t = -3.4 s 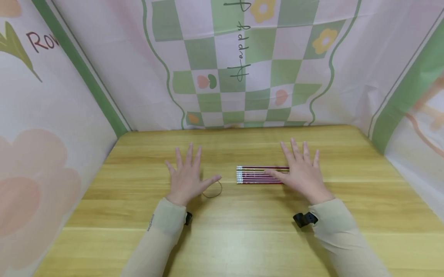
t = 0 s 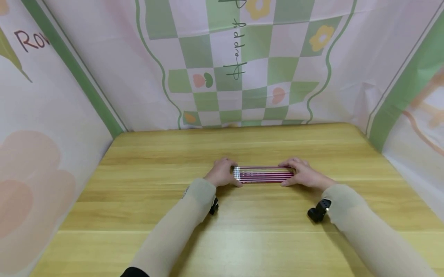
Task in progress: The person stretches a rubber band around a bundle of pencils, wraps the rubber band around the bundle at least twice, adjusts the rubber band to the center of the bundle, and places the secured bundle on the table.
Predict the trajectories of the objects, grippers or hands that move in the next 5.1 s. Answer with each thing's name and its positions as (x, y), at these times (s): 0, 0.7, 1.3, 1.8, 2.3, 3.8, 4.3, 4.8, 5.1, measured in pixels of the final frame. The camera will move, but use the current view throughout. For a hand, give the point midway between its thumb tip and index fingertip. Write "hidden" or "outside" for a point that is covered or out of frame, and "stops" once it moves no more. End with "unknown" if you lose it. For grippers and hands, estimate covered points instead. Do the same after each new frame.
bundle of red pencils: (264, 175) (264, 175) (265, 176) (265, 176) (264, 177) (264, 177) (265, 169) stops
left hand: (249, 175) (249, 176) (249, 178) (249, 179) (249, 180) (249, 185) (249, 177) (251, 166) (250, 165)

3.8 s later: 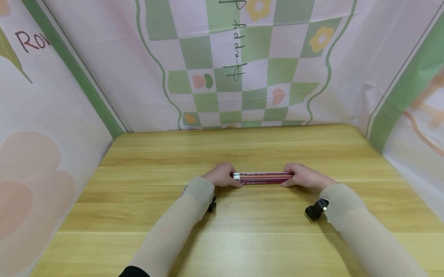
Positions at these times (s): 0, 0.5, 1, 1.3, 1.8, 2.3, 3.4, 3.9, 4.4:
bundle of red pencils: (264, 178) (265, 170) (266, 166) (265, 167) (262, 171) (261, 173) (260, 176) stops
left hand: (249, 185) (249, 178) (251, 167) (250, 166) (249, 170) (248, 172) (227, 165) (221, 174) (220, 182)
right hand: (290, 182) (290, 175) (291, 168) (289, 168) (286, 169) (284, 171) stops

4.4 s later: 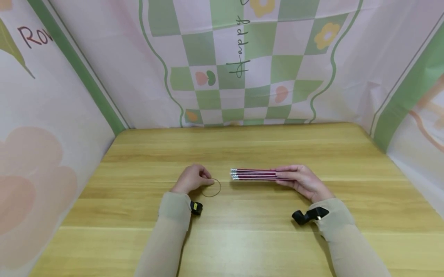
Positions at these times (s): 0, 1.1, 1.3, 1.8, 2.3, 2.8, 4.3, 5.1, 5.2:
bundle of red pencils: (263, 175) (263, 175) (263, 175) (263, 174) (262, 173) (258, 175) (256, 163) (252, 162) (252, 162)
thin brown rubber band: (211, 187) (217, 172) (220, 170) (218, 166) (230, 170) (237, 174) (237, 166) stops
left hand: (222, 180) (230, 163) (231, 163) (232, 160) (244, 167) (252, 174) (256, 176) (247, 167) (247, 166)
right hand: (286, 173) (286, 173) (287, 173) (287, 172) (285, 170) (282, 172) (280, 162) (274, 161) (274, 161)

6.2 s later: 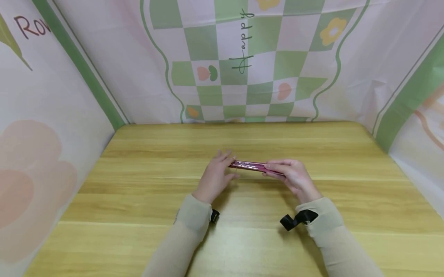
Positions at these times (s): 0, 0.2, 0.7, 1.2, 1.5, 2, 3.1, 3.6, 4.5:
bundle of red pencils: (255, 167) (255, 170) (256, 170) (254, 169) (253, 168) (253, 169) (250, 171) (248, 166) (248, 158)
thin brown rubber band: (237, 165) (237, 170) (237, 170) (235, 167) (235, 165) (233, 165) (232, 165) (231, 163) (232, 154)
right hand: (277, 164) (277, 167) (281, 167) (278, 165) (277, 165) (275, 166) (269, 180) (269, 176) (264, 165)

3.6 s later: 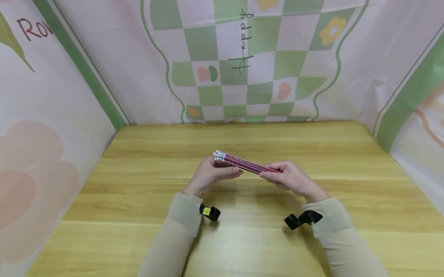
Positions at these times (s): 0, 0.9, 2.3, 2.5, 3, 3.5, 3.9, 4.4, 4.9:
bundle of red pencils: (248, 165) (249, 158) (264, 175) (264, 176) (264, 177) (262, 172) stops
thin brown rubber band: (232, 162) (233, 154) (246, 172) (245, 174) (246, 176) (246, 171) stops
left hand: (247, 166) (246, 164) (258, 176) (258, 176) (259, 178) (254, 173) (253, 170) (256, 170) (257, 172)
right hand: (269, 175) (264, 165) (285, 182) (287, 183) (290, 184) (288, 181) (288, 179) (287, 179) (284, 180)

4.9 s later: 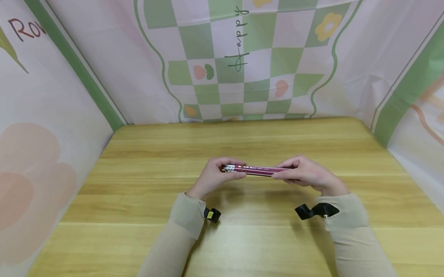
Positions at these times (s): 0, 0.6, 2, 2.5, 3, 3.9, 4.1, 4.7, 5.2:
bundle of red pencils: (258, 171) (257, 172) (254, 159) (253, 157) (252, 160) (252, 161) (251, 162) (251, 164) (252, 167)
thin brown rubber band: (243, 168) (244, 170) (237, 161) (235, 158) (235, 162) (235, 162) (234, 163) (236, 164) (236, 168)
left hand: (255, 169) (258, 171) (244, 161) (245, 159) (249, 162) (248, 164) (248, 165) (251, 167) (253, 171)
right hand: (282, 177) (279, 177) (281, 151) (282, 147) (278, 153) (280, 153) (279, 155) (277, 157) (275, 160)

